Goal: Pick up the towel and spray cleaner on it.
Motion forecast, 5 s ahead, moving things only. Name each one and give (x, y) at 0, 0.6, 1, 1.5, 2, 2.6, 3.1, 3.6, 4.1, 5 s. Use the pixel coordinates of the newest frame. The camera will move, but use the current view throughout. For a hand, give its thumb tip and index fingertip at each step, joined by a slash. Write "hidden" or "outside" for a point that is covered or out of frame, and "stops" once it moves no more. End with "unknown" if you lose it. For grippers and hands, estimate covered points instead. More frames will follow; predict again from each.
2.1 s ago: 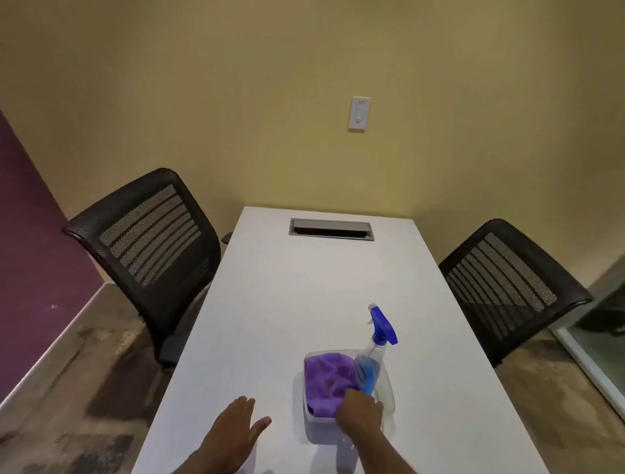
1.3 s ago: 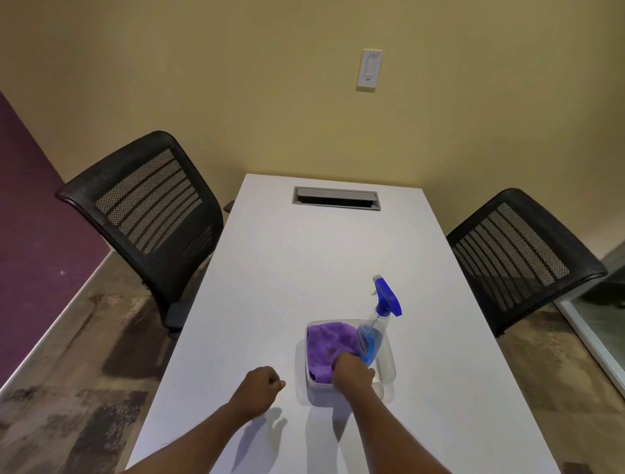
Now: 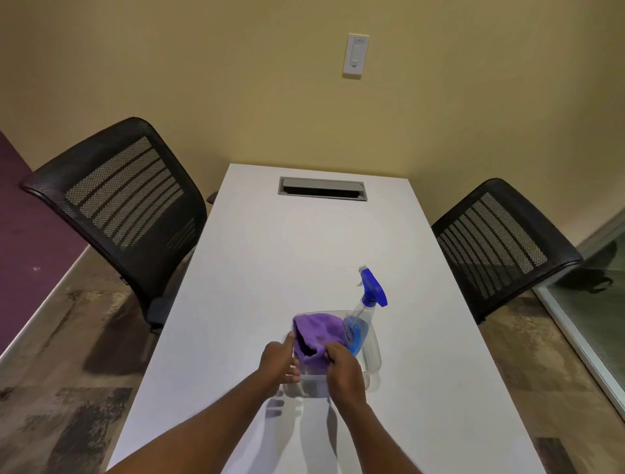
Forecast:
purple towel: (318, 338) (329, 340) (324, 339) (312, 331) (302, 344) (299, 343) (304, 342) (297, 334) (283, 327) (288, 311)
spray bottle of blue cleaner: (362, 314) (362, 314) (362, 314) (362, 314) (362, 314) (362, 314) (362, 314) (362, 314) (362, 317) (372, 335)
left hand: (292, 333)/(297, 355) (305, 314)/(327, 330) (309, 319)/(319, 326) (303, 313)/(311, 317) (303, 317)/(308, 315) (290, 309)/(292, 315) (303, 325)/(314, 330) (288, 307)/(299, 318) (265, 303)/(284, 312) (270, 286)/(289, 294)
right hand: (323, 355)/(326, 350) (314, 369)/(313, 353) (314, 371)/(309, 363) (346, 351)/(352, 346) (322, 325)/(334, 297) (315, 324)/(330, 307) (324, 317)/(327, 311) (359, 321)/(390, 318) (353, 310)/(359, 297) (352, 296)/(345, 281)

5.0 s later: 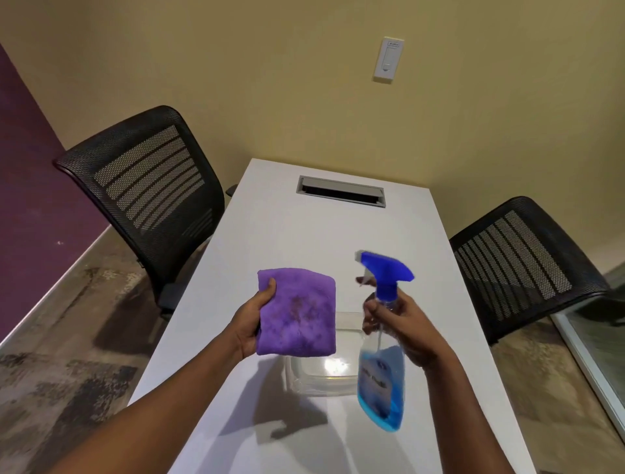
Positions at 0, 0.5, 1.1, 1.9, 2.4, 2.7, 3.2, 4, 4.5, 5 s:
purple towel: (297, 312) (296, 316) (295, 316) (290, 325) (294, 320) (297, 317) (291, 311) (275, 311) (263, 320) (267, 317)
spray bottle of blue cleaner: (382, 347) (353, 388) (340, 416) (335, 421) (338, 428) (344, 430) (391, 368) (378, 317) (372, 326) (372, 324)
left hand: (281, 285)/(299, 295) (284, 286)/(302, 298) (280, 290)/(298, 300) (277, 295)/(295, 305) (280, 291)/(297, 301) (280, 289)/(300, 299) (272, 283)/(290, 290) (254, 285)/(273, 292) (241, 292)/(259, 300) (245, 290)/(263, 298)
right hand: (364, 304)/(358, 288) (312, 342)/(318, 337) (297, 379)/(304, 354) (300, 365)/(307, 349) (304, 369)/(313, 359) (308, 380)/(317, 356) (378, 340)/(388, 328) (364, 308)/(383, 298) (360, 313)/(380, 302) (361, 314)/(380, 305)

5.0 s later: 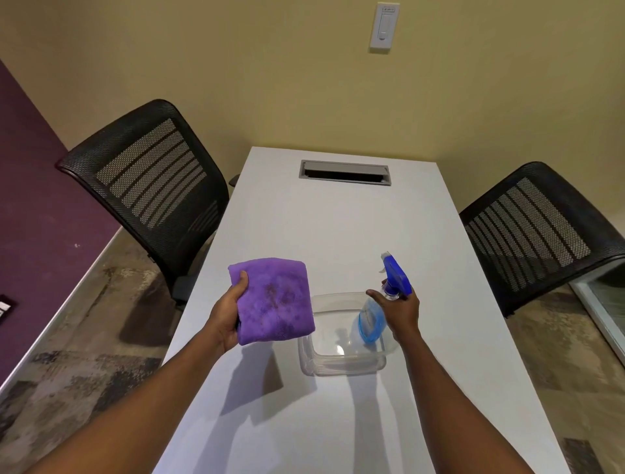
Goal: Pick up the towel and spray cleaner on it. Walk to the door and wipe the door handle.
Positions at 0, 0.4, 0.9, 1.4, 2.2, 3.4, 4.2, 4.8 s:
purple towel: (273, 300) (277, 298) (279, 300) (275, 307) (252, 309) (221, 404) outside outside
left hand: (250, 275)/(269, 282) (255, 273)/(274, 280) (256, 276)/(275, 281) (251, 283)/(271, 288) (227, 284)/(249, 290) (166, 385)/(201, 384) outside unknown
right hand: (369, 292)/(388, 282) (372, 289)/(392, 279) (388, 319)/(407, 319) (350, 363)/(353, 353) (339, 360)/(349, 345) unknown

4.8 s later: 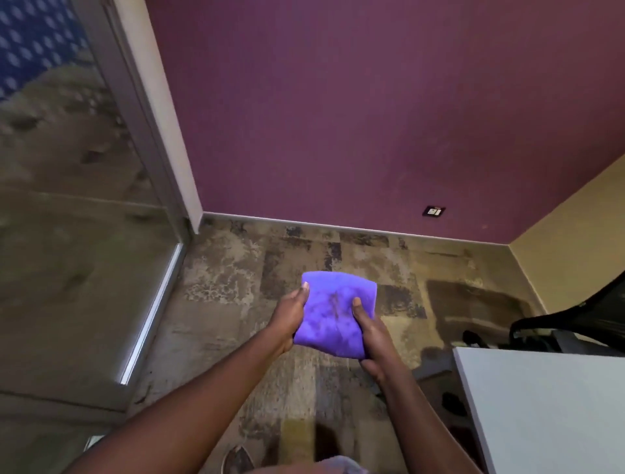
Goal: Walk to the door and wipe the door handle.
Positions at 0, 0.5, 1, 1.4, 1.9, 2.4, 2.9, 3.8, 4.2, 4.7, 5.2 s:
purple towel: (335, 314) (263, 293) (209, 255) (159, 251) (84, 257) (12, 211) outside outside outside outside outside
left hand: (309, 286)/(322, 295) (233, 275)/(249, 282) (172, 246)/(195, 250) (115, 245)/(144, 252) (15, 263)/(59, 271) outside unknown
right hand: (351, 300)/(342, 298) (272, 276)/(262, 281) (216, 231)/(197, 250) (156, 221)/(141, 258) (73, 220)/(35, 281) outside outside outside outside outside outside

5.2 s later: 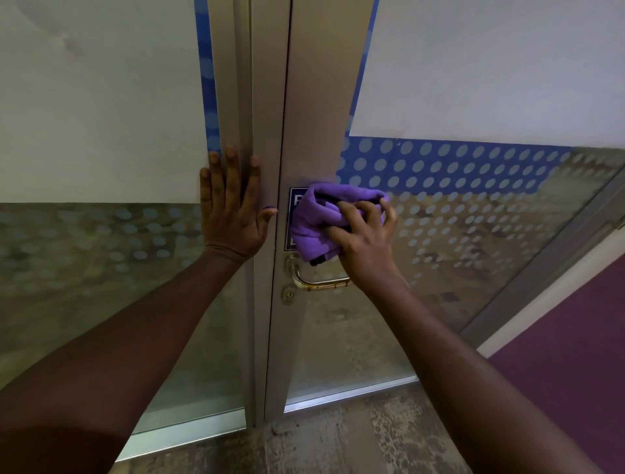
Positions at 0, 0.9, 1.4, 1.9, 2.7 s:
purple towel: (330, 220) (378, 232) (395, 229) (380, 264) (355, 278)
left hand: (273, 199)/(246, 154) (274, 201)/(246, 155) (273, 199)/(247, 154) (273, 200)/(245, 154) (272, 201)/(238, 167)
right hand: (333, 237)/(328, 222) (374, 253)/(377, 235) (389, 258)/(396, 236) (367, 271)/(371, 250) (350, 254)/(359, 279)

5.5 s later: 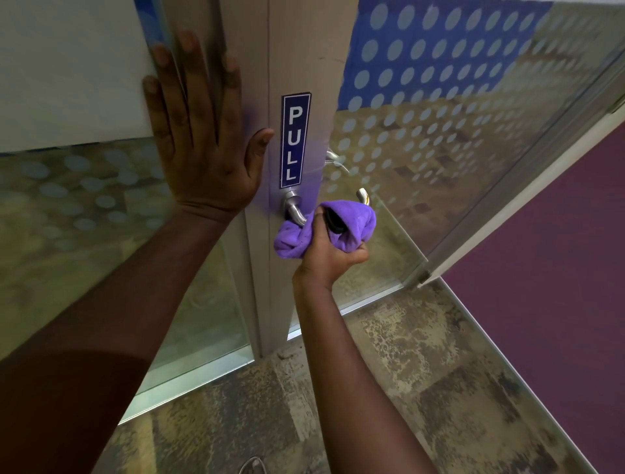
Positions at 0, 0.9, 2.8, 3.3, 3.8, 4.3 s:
purple towel: (327, 229) (361, 213) (319, 223) (296, 230) (299, 232) (316, 242)
right hand: (318, 208)/(349, 234) (345, 201)/(351, 199) (317, 206)/(353, 221) (285, 208)/(332, 230) (284, 222)/(338, 235) (287, 253)/(341, 227)

